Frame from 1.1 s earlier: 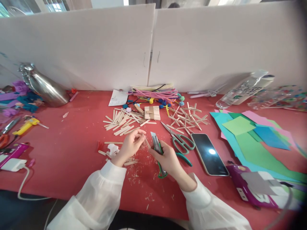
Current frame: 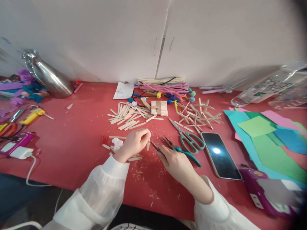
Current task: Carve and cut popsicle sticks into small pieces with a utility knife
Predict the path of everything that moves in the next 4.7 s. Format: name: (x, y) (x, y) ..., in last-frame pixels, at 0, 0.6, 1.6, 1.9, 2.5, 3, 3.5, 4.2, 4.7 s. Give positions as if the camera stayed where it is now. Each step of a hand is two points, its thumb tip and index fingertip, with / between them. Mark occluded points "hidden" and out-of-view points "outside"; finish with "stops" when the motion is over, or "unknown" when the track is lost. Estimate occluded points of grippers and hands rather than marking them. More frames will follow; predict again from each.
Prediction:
green utility knife: (162, 153) (162, 155) (163, 156) (163, 156) (163, 157) (166, 167) (164, 158) (165, 158) (178, 157)
wooden popsicle stick: (148, 143) (149, 142) (149, 142) (149, 143) (150, 143) (150, 144) (150, 140) (152, 139) (157, 138)
left hand: (148, 134)/(147, 142) (153, 137)/(149, 146) (149, 134)/(146, 143) (150, 135)/(148, 144) (152, 137)/(149, 145) (152, 136)/(149, 144) (150, 133)/(148, 140) (150, 132)/(151, 138) (156, 138)/(154, 138)
right hand: (160, 152)/(160, 152) (162, 155)/(162, 155) (160, 156)/(159, 154) (160, 154)/(159, 153) (162, 156)/(161, 156) (158, 154)/(157, 158) (160, 154)/(159, 155) (161, 153)/(161, 155) (169, 141)/(170, 144)

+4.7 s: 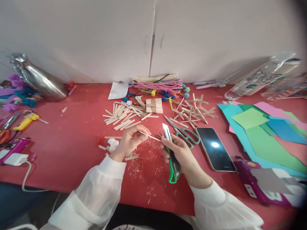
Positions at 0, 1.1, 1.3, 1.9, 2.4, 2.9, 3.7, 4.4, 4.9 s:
green utility knife: (171, 154) (159, 154) (158, 152) (156, 151) (157, 152) (154, 148) (163, 147) (165, 152) (163, 151)
left hand: (148, 136)/(147, 136) (144, 132)/(141, 139) (145, 133)/(141, 141) (145, 132)/(140, 141) (145, 131)/(142, 140) (146, 133)/(142, 141) (148, 130)/(148, 140) (152, 138)/(151, 138) (151, 140)/(150, 142)
right hand: (161, 138)/(163, 142) (156, 149)/(155, 149) (156, 150)/(156, 150) (155, 150)/(154, 149) (155, 150)/(154, 148) (157, 150)/(154, 149) (154, 144)/(159, 146) (155, 141)/(157, 141) (153, 143)/(156, 142)

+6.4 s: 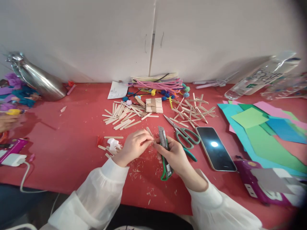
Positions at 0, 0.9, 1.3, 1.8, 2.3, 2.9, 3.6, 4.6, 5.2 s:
green utility knife: (165, 154) (164, 150) (159, 152) (155, 151) (159, 155) (155, 150) (165, 155) (171, 148) (165, 150)
wooden popsicle stick: (151, 134) (147, 138) (146, 140) (148, 140) (147, 140) (148, 141) (147, 140) (157, 148) (147, 138)
left hand: (153, 140)/(153, 143) (144, 129)/(144, 138) (147, 133)/(145, 140) (148, 135)/(146, 142) (147, 134)/(146, 141) (148, 136)/(146, 143) (147, 134)/(147, 142) (160, 150)/(154, 157) (146, 130)/(144, 140)
right hand: (154, 144)/(157, 144) (157, 145)/(157, 147) (158, 151)/(154, 146) (161, 156)/(155, 146) (158, 153)/(153, 149) (160, 156)/(154, 145) (159, 149)/(155, 147) (161, 138)/(165, 138) (156, 143)/(160, 144)

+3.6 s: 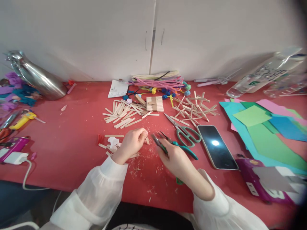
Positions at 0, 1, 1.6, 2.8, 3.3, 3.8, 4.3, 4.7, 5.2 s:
green utility knife: (166, 153) (171, 146) (165, 148) (158, 154) (155, 149) (163, 159) (161, 159) (155, 148) (162, 151)
wooden popsicle stick: (147, 139) (157, 146) (147, 136) (148, 137) (148, 137) (148, 137) (148, 137) (149, 137) (151, 135)
left hand: (147, 132)/(147, 140) (160, 148)/(154, 155) (146, 129)/(144, 138) (149, 131)/(143, 142) (149, 132)/(145, 142) (148, 131)/(144, 141) (148, 132)/(143, 141) (149, 132)/(144, 141) (150, 133)/(148, 141)
right hand: (159, 147)/(156, 145) (161, 136)/(165, 136) (156, 141)/(160, 143) (157, 151)/(153, 144) (163, 154)/(155, 146) (158, 151)/(155, 151) (158, 151)/(155, 151) (160, 152)/(156, 148) (163, 150)/(158, 144)

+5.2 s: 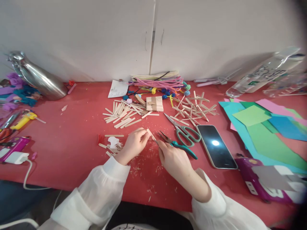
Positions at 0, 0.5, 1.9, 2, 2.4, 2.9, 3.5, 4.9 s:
green utility knife: (162, 151) (168, 154) (168, 159) (168, 159) (167, 159) (167, 159) (165, 155) (164, 153)
wooden popsicle stick: (151, 135) (154, 129) (155, 128) (155, 128) (154, 127) (155, 128) (154, 130) (151, 127)
left hand: (150, 133)/(148, 141) (153, 137)/(157, 133) (148, 134)/(149, 137) (148, 135)/(149, 137) (148, 134)/(149, 137) (149, 135)/(149, 137) (148, 135)/(147, 140) (151, 133)/(149, 136)
right hand: (163, 150)/(158, 144) (159, 145)/(154, 142) (156, 142)/(156, 145) (156, 142)/(156, 145) (156, 142)/(158, 146) (155, 143)/(156, 146) (158, 146)/(154, 145) (159, 146)/(156, 145)

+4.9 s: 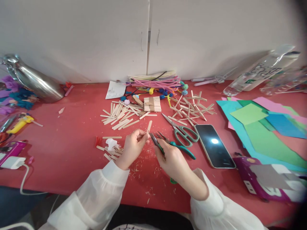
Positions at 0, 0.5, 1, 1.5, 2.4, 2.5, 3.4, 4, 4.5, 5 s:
green utility knife: (162, 154) (163, 156) (165, 163) (163, 152) (161, 162) (160, 162) (163, 153) stops
left hand: (149, 135)/(147, 138) (149, 136)/(148, 139) (149, 135)/(147, 138) (150, 135)/(148, 139) (147, 137)/(145, 143) (148, 137)/(144, 144) (145, 135)/(144, 140) (146, 137)/(146, 144) (144, 136)/(143, 144) (144, 137)/(144, 145)
right hand: (157, 147)/(154, 146) (157, 147)/(154, 149) (153, 144)/(150, 145) (157, 146)/(154, 146) (150, 145)/(155, 152) (149, 145)/(155, 153) (158, 147)/(153, 142) (158, 147)/(158, 140) stops

